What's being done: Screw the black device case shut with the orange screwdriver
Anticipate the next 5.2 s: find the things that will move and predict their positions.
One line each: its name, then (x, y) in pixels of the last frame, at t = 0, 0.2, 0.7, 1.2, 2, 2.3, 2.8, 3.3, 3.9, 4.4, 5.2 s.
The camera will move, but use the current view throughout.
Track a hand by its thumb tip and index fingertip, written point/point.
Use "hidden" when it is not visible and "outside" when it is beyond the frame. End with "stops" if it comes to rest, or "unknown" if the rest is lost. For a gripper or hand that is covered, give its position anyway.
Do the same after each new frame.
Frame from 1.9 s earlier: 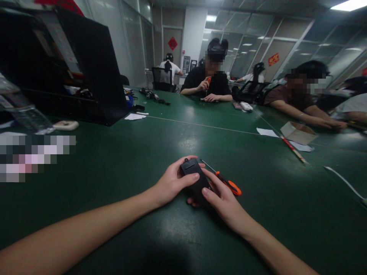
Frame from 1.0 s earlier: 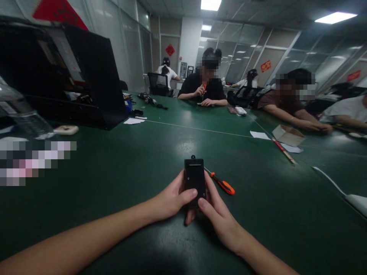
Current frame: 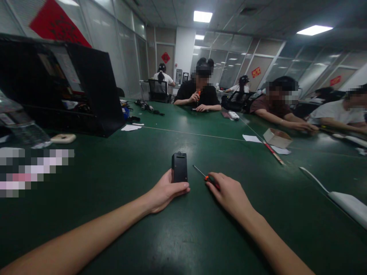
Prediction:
black rectangular device case: (180, 171) (178, 169) (174, 164) (174, 162) stops
orange and black screwdriver: (210, 181) (214, 173) (209, 184) (207, 184) (207, 180) stops
left hand: (191, 185)/(185, 176) (189, 181)/(182, 173) (184, 175)/(177, 167) (181, 173)/(177, 165) stops
right hand: (209, 182)/(207, 177) (215, 176)/(218, 171) (211, 188)/(210, 187) (210, 188)/(209, 188) (210, 180)/(211, 180) (210, 176)/(212, 178) (215, 180)/(215, 172) (210, 184)/(210, 176) (208, 183)/(211, 169) (210, 182)/(211, 173) (209, 182)/(217, 166)

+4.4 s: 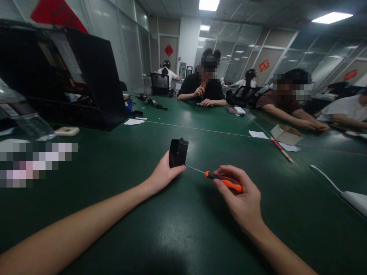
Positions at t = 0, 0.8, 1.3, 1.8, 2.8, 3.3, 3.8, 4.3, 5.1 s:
black rectangular device case: (178, 155) (178, 155) (177, 156) (179, 156) (182, 159) (184, 161) (186, 161) stops
orange and black screwdriver: (213, 176) (213, 175) (212, 175) (220, 172) (217, 176) (213, 185) (212, 190) (214, 187) (217, 186)
left hand: (186, 167)/(182, 155) (185, 167)/(181, 157) (185, 166)/(181, 158) (187, 167)/(183, 156) (187, 171)/(184, 156) (187, 172)/(185, 158) (188, 173)/(187, 157) stops
right hand: (217, 177)/(218, 168) (216, 178)/(224, 161) (216, 178)/(226, 159) (225, 175)/(229, 166) (220, 181)/(221, 179) (216, 193)/(214, 196) (213, 201)/(210, 203) (217, 198)/(213, 199) (218, 191)/(217, 192)

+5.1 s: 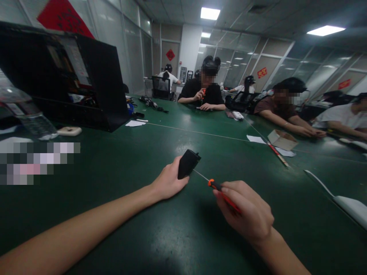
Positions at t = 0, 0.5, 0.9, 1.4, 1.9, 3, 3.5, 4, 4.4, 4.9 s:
black rectangular device case: (187, 165) (184, 161) (176, 154) (176, 155) (179, 158) stops
orange and black screwdriver: (216, 186) (217, 174) (203, 169) (199, 177) (202, 180) (203, 181) (202, 181) (203, 182) stops
left hand: (188, 176)/(188, 160) (188, 173)/(185, 160) (180, 164)/(176, 149) (180, 164)/(177, 150) (181, 168)/(180, 152) (183, 164)/(179, 157) stops
right hand: (217, 191)/(216, 192) (223, 178)/(223, 174) (204, 170)/(202, 173) (199, 177)/(199, 181) (201, 174)/(197, 186) (201, 175)/(199, 186) (199, 177)/(198, 183) (200, 177)/(197, 179) (201, 177)/(195, 178) (199, 179)/(194, 178)

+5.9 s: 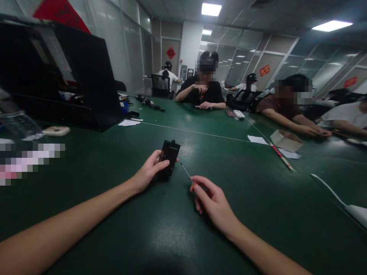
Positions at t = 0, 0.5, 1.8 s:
black rectangular device case: (168, 159) (171, 170) (171, 176)
orange and black screwdriver: (194, 187) (195, 189) (210, 176)
left hand: (170, 160)/(170, 156) (177, 175)/(168, 153) (176, 178)/(175, 170)
right hand: (193, 184)/(189, 179) (190, 189)/(186, 184) (216, 178)/(202, 173)

